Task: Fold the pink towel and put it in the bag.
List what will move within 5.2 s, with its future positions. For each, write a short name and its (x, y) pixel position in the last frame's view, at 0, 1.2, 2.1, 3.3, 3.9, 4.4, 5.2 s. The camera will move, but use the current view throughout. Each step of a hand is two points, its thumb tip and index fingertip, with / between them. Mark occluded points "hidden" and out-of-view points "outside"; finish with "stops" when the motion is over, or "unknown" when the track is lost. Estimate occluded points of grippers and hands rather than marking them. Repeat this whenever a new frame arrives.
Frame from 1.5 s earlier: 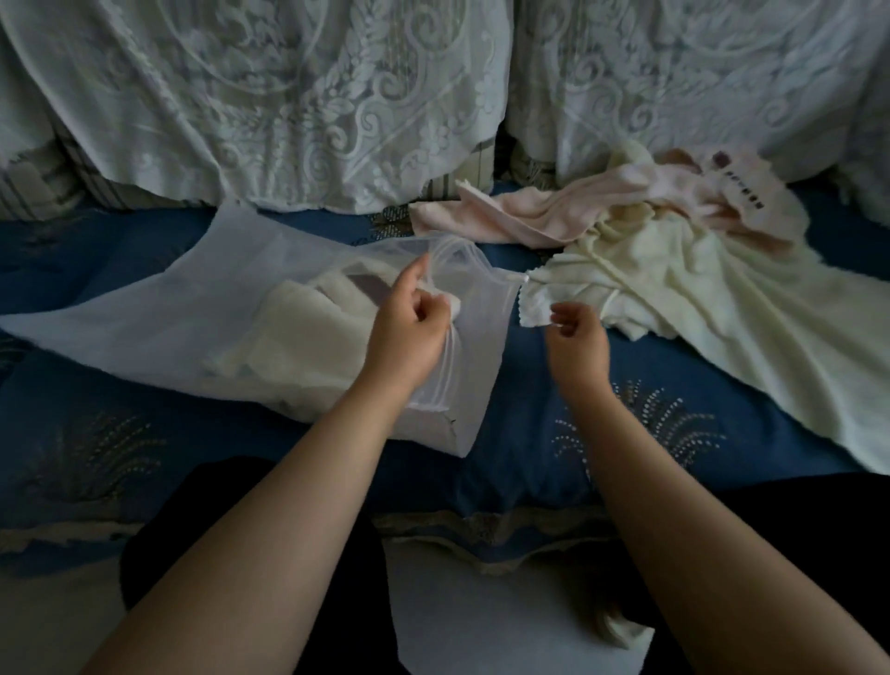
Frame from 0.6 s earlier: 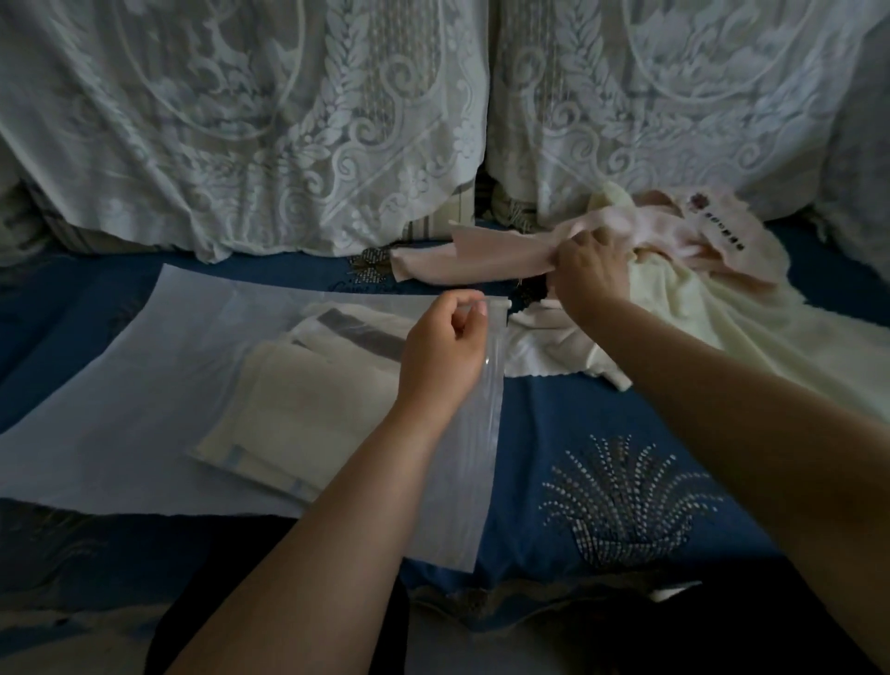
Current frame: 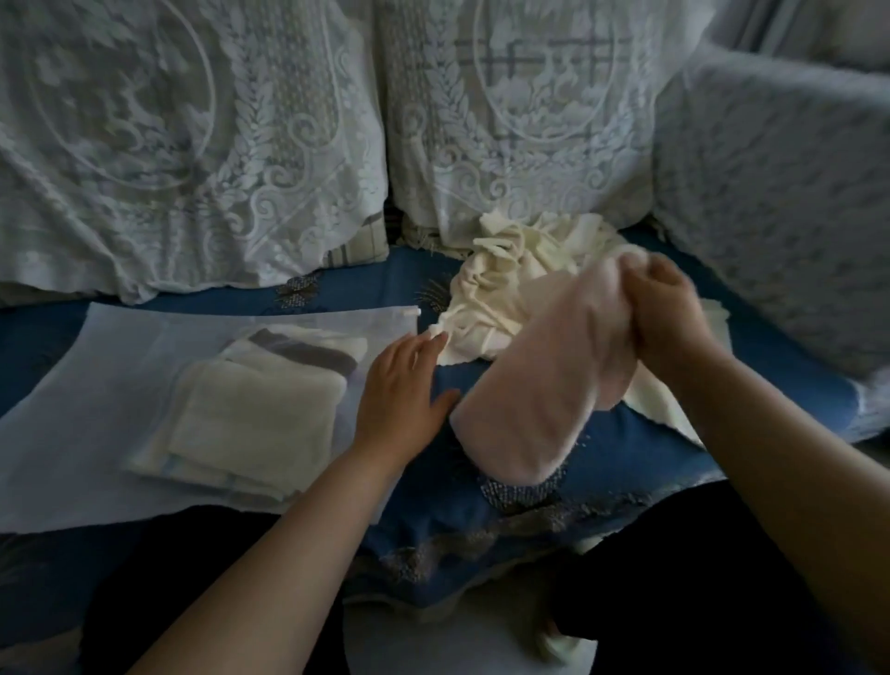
translucent plastic zip bag: (209, 415) (209, 415) (209, 415) (209, 415) (209, 415) (209, 415) (186, 409)
pink towel: (556, 362) (610, 342) (557, 302) (551, 365) (542, 392) (501, 322) (492, 396)
left hand: (456, 390)/(440, 334) (513, 301)/(515, 300) (319, 50)/(300, 60) (432, 326)/(440, 328) (513, 433)/(496, 393) (412, 291)/(470, 314) (419, 351)/(411, 342)
right hand: (622, 259)/(609, 263) (662, 321)/(644, 322) (877, 22)/(855, 35) (664, 342)/(649, 326) (590, 370)/(614, 374) (507, 286)/(472, 299) (526, 354)/(516, 363)

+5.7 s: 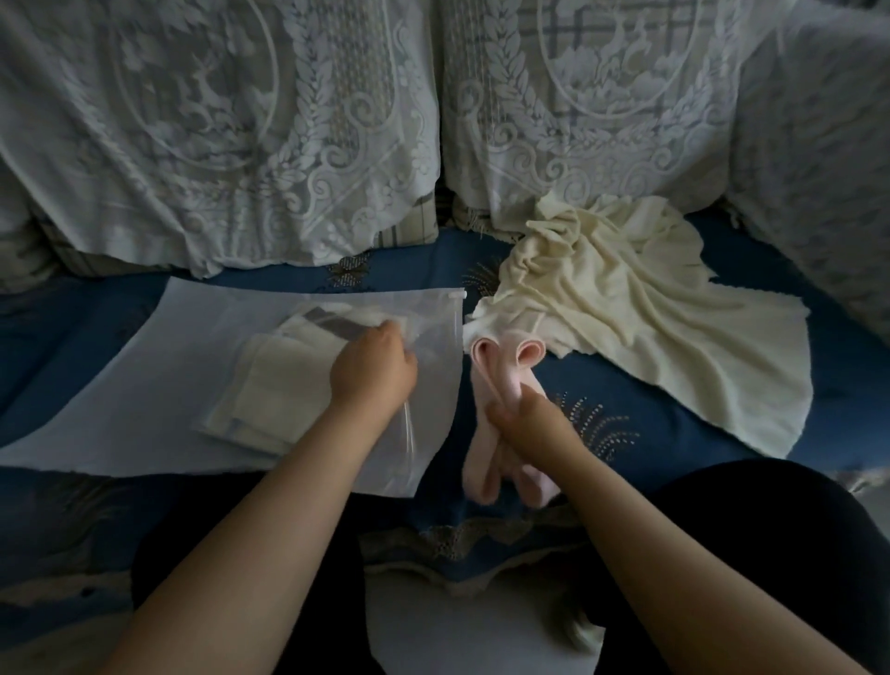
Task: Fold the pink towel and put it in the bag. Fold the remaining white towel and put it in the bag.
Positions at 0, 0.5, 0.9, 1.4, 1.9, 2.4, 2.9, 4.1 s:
translucent plastic zip bag: (257, 387) (236, 372) (228, 368) (242, 359) (234, 369) (252, 370) (270, 370) (270, 370)
pink towel: (508, 411) (417, 357) (396, 380) (389, 338) (314, 338) stops
cream towel: (695, 334) (695, 334) (695, 334) (695, 334) (695, 334) (695, 334) (692, 332) (577, 391)
left hand: (402, 337)/(395, 342) (357, 300)/(372, 309) (358, 301)/(373, 299) (356, 296)/(372, 280) (334, 292)/(352, 299) (398, 302)/(404, 300) (487, 306)/(481, 316) (484, 370)/(499, 354)
right hand: (498, 382)/(498, 379) (410, 426)/(403, 388) (386, 418)/(379, 392) (353, 339)/(354, 322) (363, 343)/(366, 333) (392, 357)/(384, 358) (606, 338)/(606, 333) (606, 303)/(615, 317)

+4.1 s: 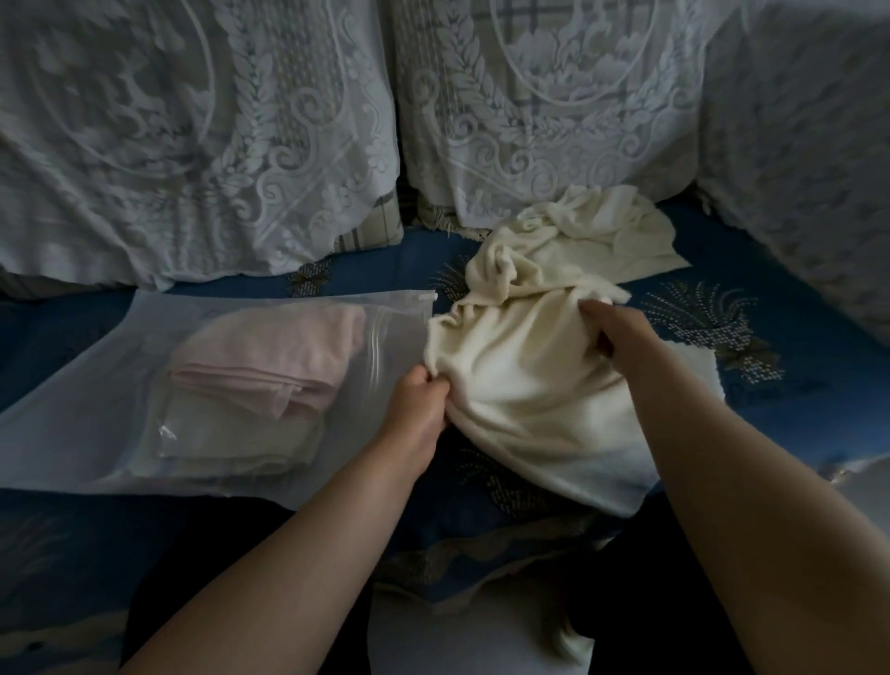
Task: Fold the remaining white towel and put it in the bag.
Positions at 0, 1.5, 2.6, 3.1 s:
cream towel: (556, 390) (599, 258) (586, 416) (564, 400)
left hand: (444, 384)/(459, 366) (358, 44)/(355, 55) (558, 433)/(546, 349) (535, 441)/(540, 381)
right hand: (573, 303)/(585, 316) (848, 48)/(837, 83) (596, 414)/(619, 343) (619, 425)/(627, 397)

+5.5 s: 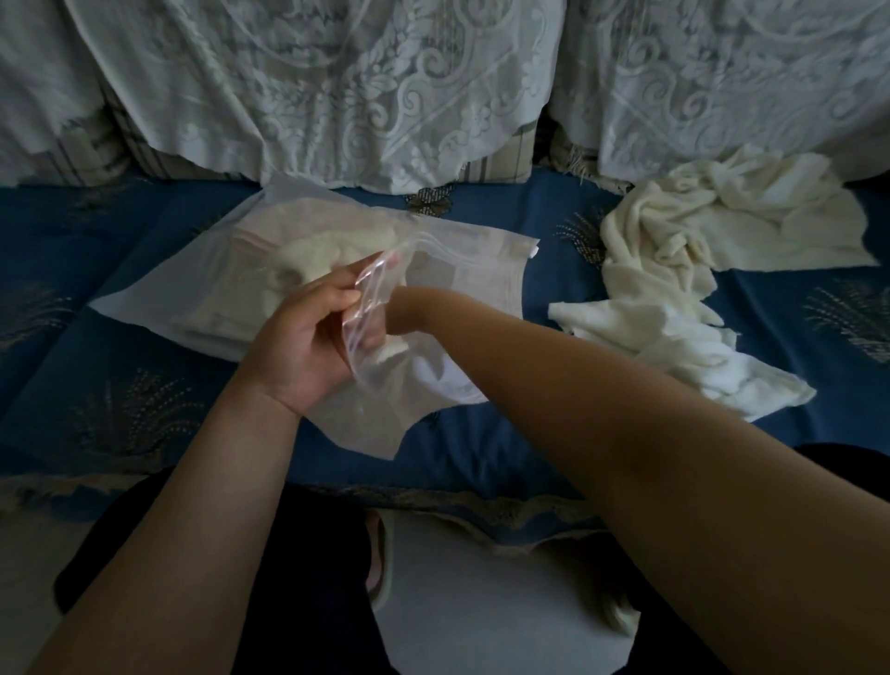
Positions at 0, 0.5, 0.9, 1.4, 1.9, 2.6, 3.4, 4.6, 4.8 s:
translucent plastic zip bag: (306, 278) (329, 300) (337, 305) stops
cream towel: (327, 267) (345, 306) stops
small white towel: (681, 355) (719, 375) (745, 374) (828, 401) (762, 422) (745, 420) (864, 372) (747, 429) (724, 432)
left hand: (368, 293)/(404, 259) (480, 281)/(498, 247) (651, 340)/(651, 307) (663, 329)/(680, 411) (616, 329)/(618, 336) (599, 342)/(593, 346) (642, 144)/(627, 212) (681, 392)/(599, 331) (623, 349)/(664, 350)
right hand: (373, 327)/(374, 305) (581, 343)/(570, 333) (684, 345)/(691, 333) (856, 339)/(779, 313) (832, 356)/(792, 339) outside outside (814, 350)/(836, 328) (755, 422)/(785, 323)

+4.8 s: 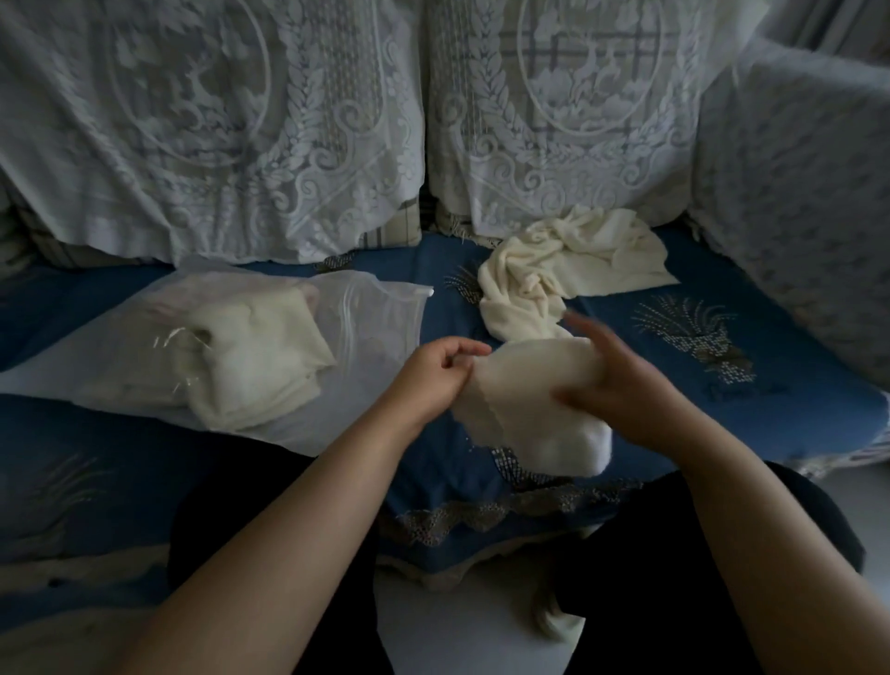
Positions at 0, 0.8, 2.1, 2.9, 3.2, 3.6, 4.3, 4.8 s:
translucent plastic zip bag: (229, 355) (210, 353) stops
small white towel: (540, 404) (388, 370) (355, 381) stops
cream towel: (567, 260) (567, 260) (561, 262) (533, 396) (525, 397) (566, 418) (568, 232) (592, 316)
left hand: (467, 355)/(491, 350) (336, 338)/(329, 295) (456, 363)/(453, 331) (438, 504)/(477, 493) (509, 382)/(479, 377) (510, 343)/(553, 374) (474, 79)/(486, 103) (512, 338)/(505, 359)
right hand: (552, 390)/(559, 319) (361, 437)/(366, 402) (501, 349)/(503, 344) (553, 400)/(573, 405) (538, 404)/(539, 404) (594, 382)/(574, 369) (772, 94)/(769, 76) (758, 105)/(757, 58)

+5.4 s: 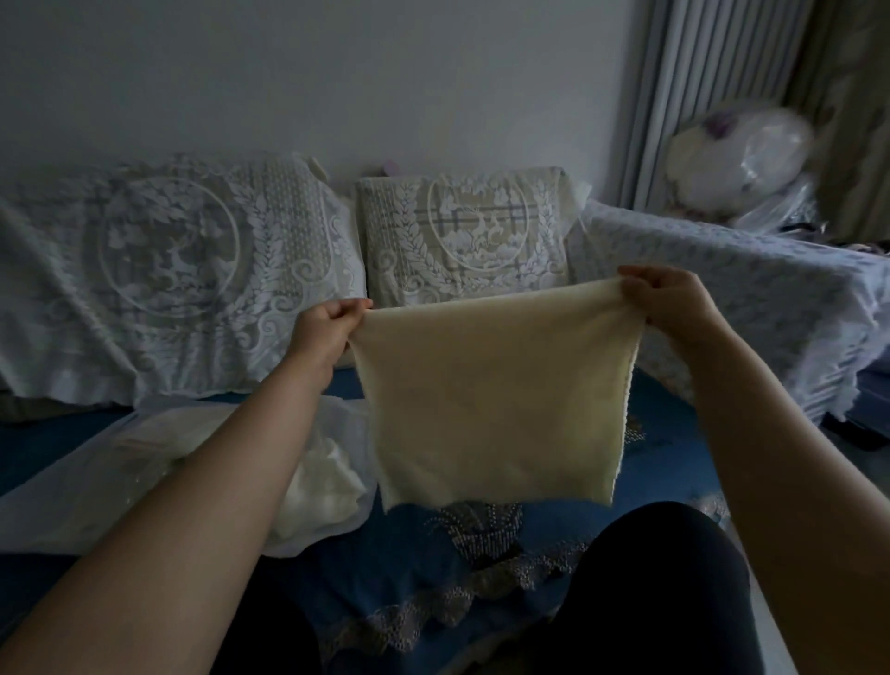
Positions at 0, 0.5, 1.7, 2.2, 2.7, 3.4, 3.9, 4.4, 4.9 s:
translucent plastic zip bag: (153, 473) (153, 473) (153, 473) (153, 473) (153, 473) (191, 468) (195, 462) (206, 458) (206, 458)
cream towel: (496, 401) (491, 401) (504, 449) (481, 425) (401, 426) (278, 436) (275, 439) (267, 444) (267, 444)
left hand: (365, 306)/(374, 303) (388, 310)/(377, 296) (484, 515)/(472, 457) (472, 420)/(489, 423) (354, 459)/(351, 441) (299, 455)/(311, 402) (305, 457)/(325, 413) (318, 451)/(334, 415) (337, 435)/(348, 423)
right hand: (623, 278)/(617, 267) (606, 302)/(605, 307) (527, 509)/(518, 448) (480, 445)/(492, 416) (399, 473)/(410, 434) (334, 491)/(330, 470) (326, 499)/(315, 485) (384, 461)/(373, 454) (460, 418)/(457, 421)

